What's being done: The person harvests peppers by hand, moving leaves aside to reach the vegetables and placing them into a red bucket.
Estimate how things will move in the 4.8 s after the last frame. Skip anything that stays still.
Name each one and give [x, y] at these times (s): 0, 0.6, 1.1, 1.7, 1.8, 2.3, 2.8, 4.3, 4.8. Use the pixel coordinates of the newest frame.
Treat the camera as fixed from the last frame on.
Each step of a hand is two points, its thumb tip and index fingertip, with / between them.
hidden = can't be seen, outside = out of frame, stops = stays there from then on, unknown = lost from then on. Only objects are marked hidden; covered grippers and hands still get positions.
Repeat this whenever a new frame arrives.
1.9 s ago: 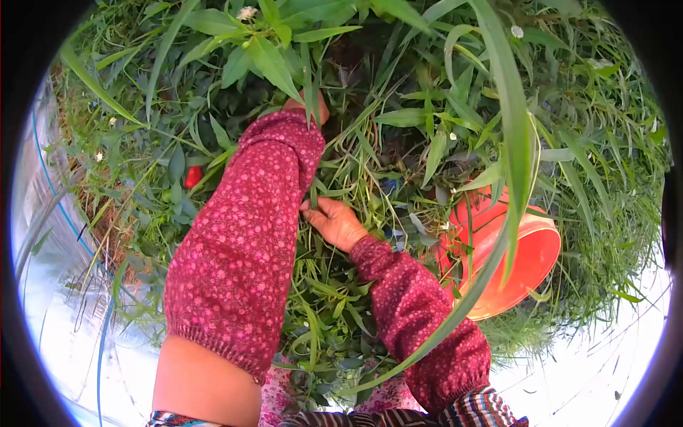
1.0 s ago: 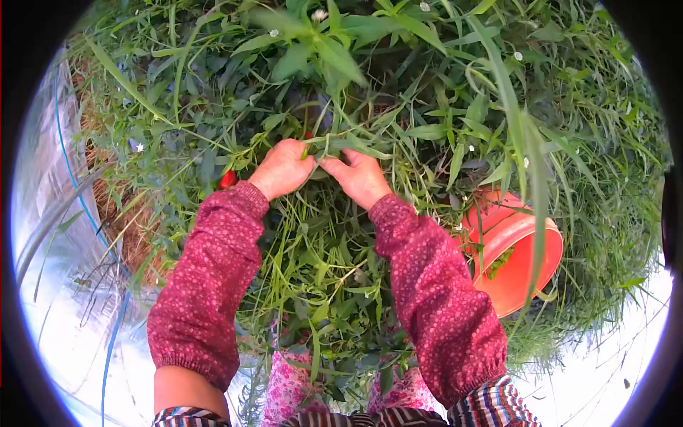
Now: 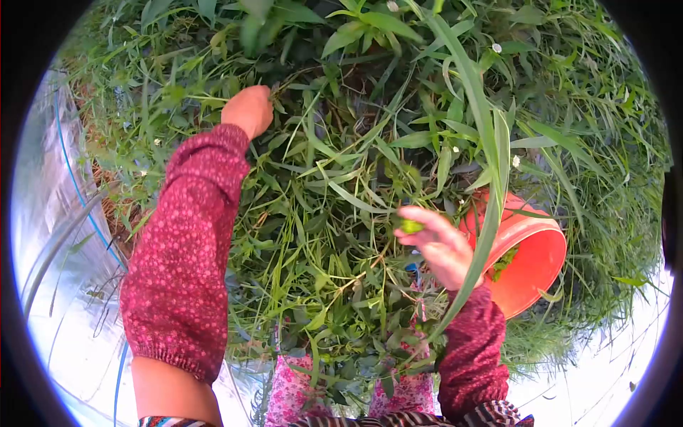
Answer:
red pepper: hidden [271, 161] [271, 161] [271, 161] [271, 161] [222, 205] hidden [249, 308] [253, 291]
left hand: [268, 102]/[265, 98] [364, 176]/[365, 169] [288, 154]/[292, 149] [281, 172]/[278, 172] [280, 177]/[274, 176] [212, 197]/[219, 193] [236, 211]/[240, 211] [237, 201]/[235, 199] [240, 228]/[233, 219]
right hand: [419, 252]/[405, 213] [306, 170]/[290, 149] [344, 195]/[328, 176] [361, 189]/[347, 164] [369, 185]/[356, 159] [329, 210]/[315, 202] [261, 224]/[269, 213] [258, 285]/[261, 288] [258, 288]/[267, 288]

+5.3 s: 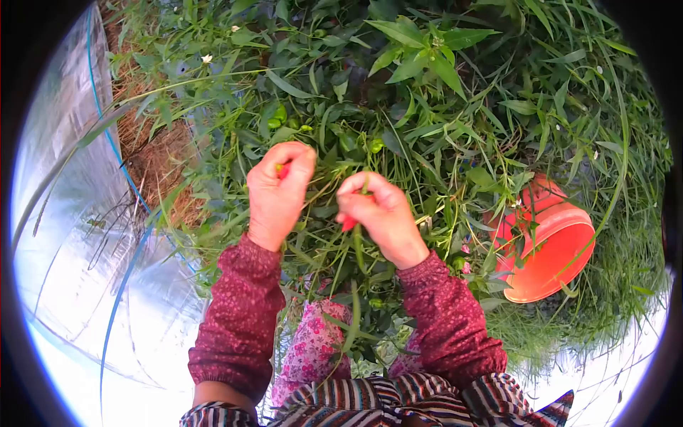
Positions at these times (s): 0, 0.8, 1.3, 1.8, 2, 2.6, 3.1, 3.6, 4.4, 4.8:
red pepper: [283, 171] [404, 176] [370, 184] [338, 206] [343, 216] [349, 222] [347, 226] [347, 226] [346, 224] [327, 214]
red pepper: [349, 222] [373, 214] [390, 208] hidden hidden hidden hidden hidden hidden hidden
handful of green peppers: hidden hidden hidden hidden hidden hidden hidden hidden [295, 189] [265, 183]
left hand: [313, 164]/[310, 164] [441, 192]/[408, 117] [289, 118]/[281, 111] [287, 144]/[287, 138] [284, 130]/[284, 124] [293, 159]/[297, 155] [327, 130]/[319, 115] [334, 148]/[329, 142] [310, 195]/[310, 179] [282, 187]/[284, 173]
right hand: [344, 200]/[342, 195] [422, 173]/[392, 145] [382, 177]/[380, 163] [334, 214]/[331, 165] [344, 221]/[336, 187] [352, 226]/[348, 199] [351, 230]/[348, 198] [350, 230]/[347, 199] [346, 228]/[341, 191] [322, 223]/[323, 175]

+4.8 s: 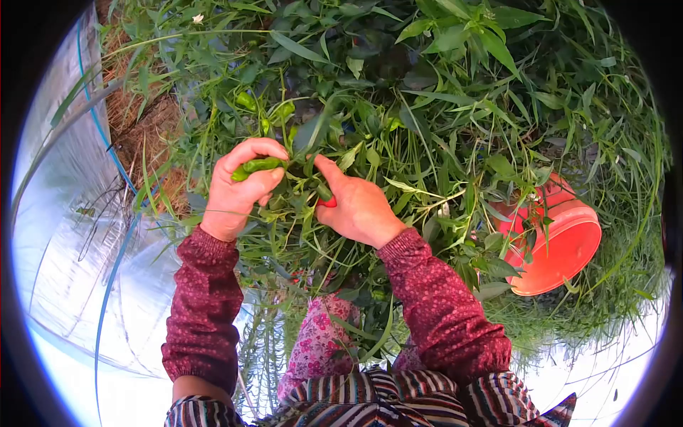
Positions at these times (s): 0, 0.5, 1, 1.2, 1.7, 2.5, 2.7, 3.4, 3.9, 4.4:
red pepper: [328, 201] [331, 192] [372, 195] [373, 196] [369, 214] [363, 223] [362, 222] [363, 219] [357, 221] [368, 196]
handful of green peppers: [256, 168] [245, 206] [238, 173] [254, 173] [283, 172] hidden hidden hidden [221, 210] [262, 229]
left hand: [276, 172]/[279, 155] [274, 194]/[269, 188] [262, 170]/[276, 147] [318, 183]/[331, 161] [300, 138]/[310, 140] [303, 152]/[300, 141] [318, 134]/[312, 128] [308, 162]/[313, 152] [227, 187]/[239, 183] [269, 223]/[286, 193]
right hand: [322, 211]/[323, 157] [319, 203]/[322, 176] [343, 202]/[338, 168] [342, 213]/[332, 185] [357, 223]/[349, 197] [358, 234]/[343, 193] [354, 231]/[338, 190] [354, 228]/[338, 188] [352, 231]/[332, 186] [358, 219]/[362, 144]

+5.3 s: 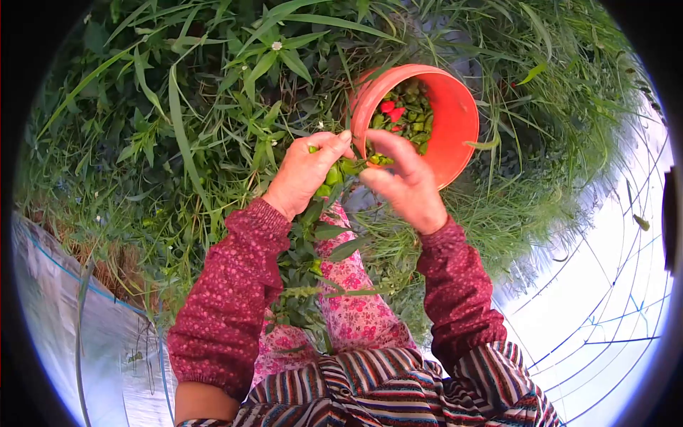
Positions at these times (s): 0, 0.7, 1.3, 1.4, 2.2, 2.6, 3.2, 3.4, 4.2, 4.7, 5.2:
handful of green peppers: [332, 174] [402, 137] hidden hidden hidden hidden hidden hidden hidden hidden hidden
leafy pepper plant: hidden hidden hidden hidden [136, 151] [141, 144] [122, 222] [129, 241] [145, 237] [143, 228] [142, 224]
wrinkled green pepper: hidden hidden hidden hidden hidden hidden [155, 184] [155, 184] [155, 184] [155, 184] [174, 215]
left hand: [346, 134]/[350, 155] [427, 144]/[404, 120] [190, 201]/[182, 192] [197, 218]/[195, 215] [143, 153]/[127, 151] [132, 154]/[142, 165] [97, 231]/[115, 205] [102, 241]/[117, 215] [115, 229]/[129, 205] [117, 220]/[130, 198] [119, 217]/[130, 196]
right hand: [373, 171]/[377, 139] [461, 168]/[459, 165] [250, 224]/[228, 196] [225, 247]/[204, 222] [197, 253]/[191, 246] [187, 252]/[180, 244] [173, 211]/[163, 199] [169, 187]/[157, 173] [159, 219]/[163, 211] [164, 201]/[167, 204] [178, 223]/[184, 203]

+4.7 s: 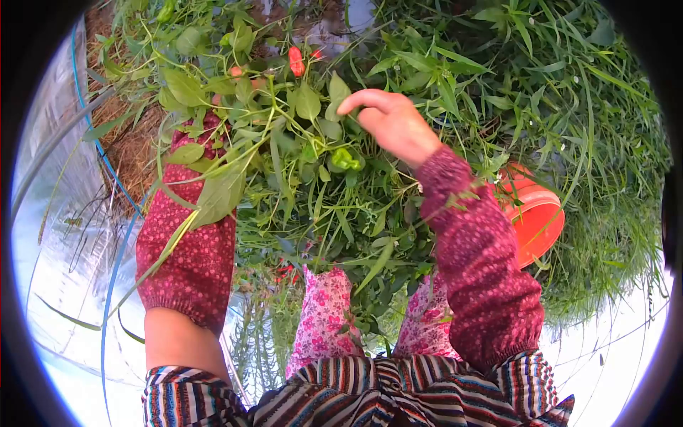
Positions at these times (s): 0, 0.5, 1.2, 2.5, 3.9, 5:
leafy pepper plant: [248, 107] [249, 101] [247, 122] [249, 126] [226, 99] [242, 108]
wrinkled orange-red pepper: [296, 61] [296, 61] [296, 61] [286, 107] [273, 104] [323, 83]
wrinkled green pepper: [345, 160] [330, 136] hidden hidden [276, 135] [335, 119]
left hand: [224, 67]/[263, 60] [230, 66]/[265, 58] [234, 83]/[262, 75] [253, 89]/[267, 73] [226, 149]/[225, 133] [311, 109]/[311, 99]
right hand: [359, 118]/[349, 122] [338, 151]/[359, 137] [333, 206]/[315, 201] [299, 118]/[306, 107] [280, 111]/[276, 100] [334, 91]/[319, 91]

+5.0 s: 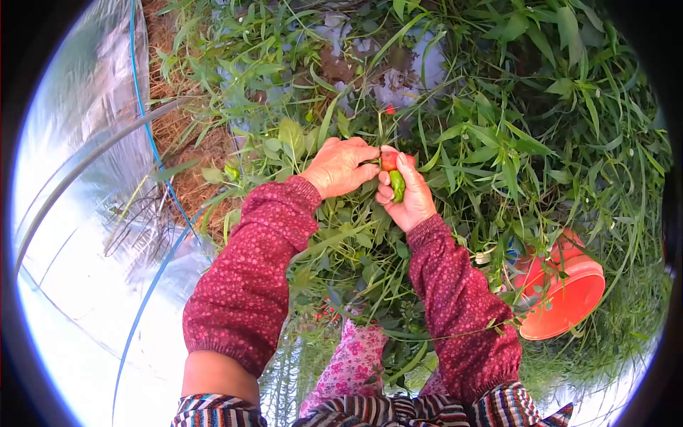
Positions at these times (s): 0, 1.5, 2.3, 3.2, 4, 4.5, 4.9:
wrinkled orange-red pepper: [391, 161] hidden [382, 177] hidden hidden hidden hidden
small red pepper: [390, 110] [386, 112] [367, 172] [583, 330] hidden hidden hidden
left hand: [374, 170]/[374, 159] [331, 186]/[339, 182] [353, 186]/[351, 182] [346, 188]/[353, 179] [332, 184]/[343, 178] [348, 185]/[357, 177] [351, 184]/[360, 177]
right hand: [399, 156]/[383, 153] [382, 113]/[392, 112] [362, 188]/[365, 176] [573, 329]/[578, 323] [367, 162]/[357, 152] [382, 175]/[384, 165] [374, 164]/[372, 158]

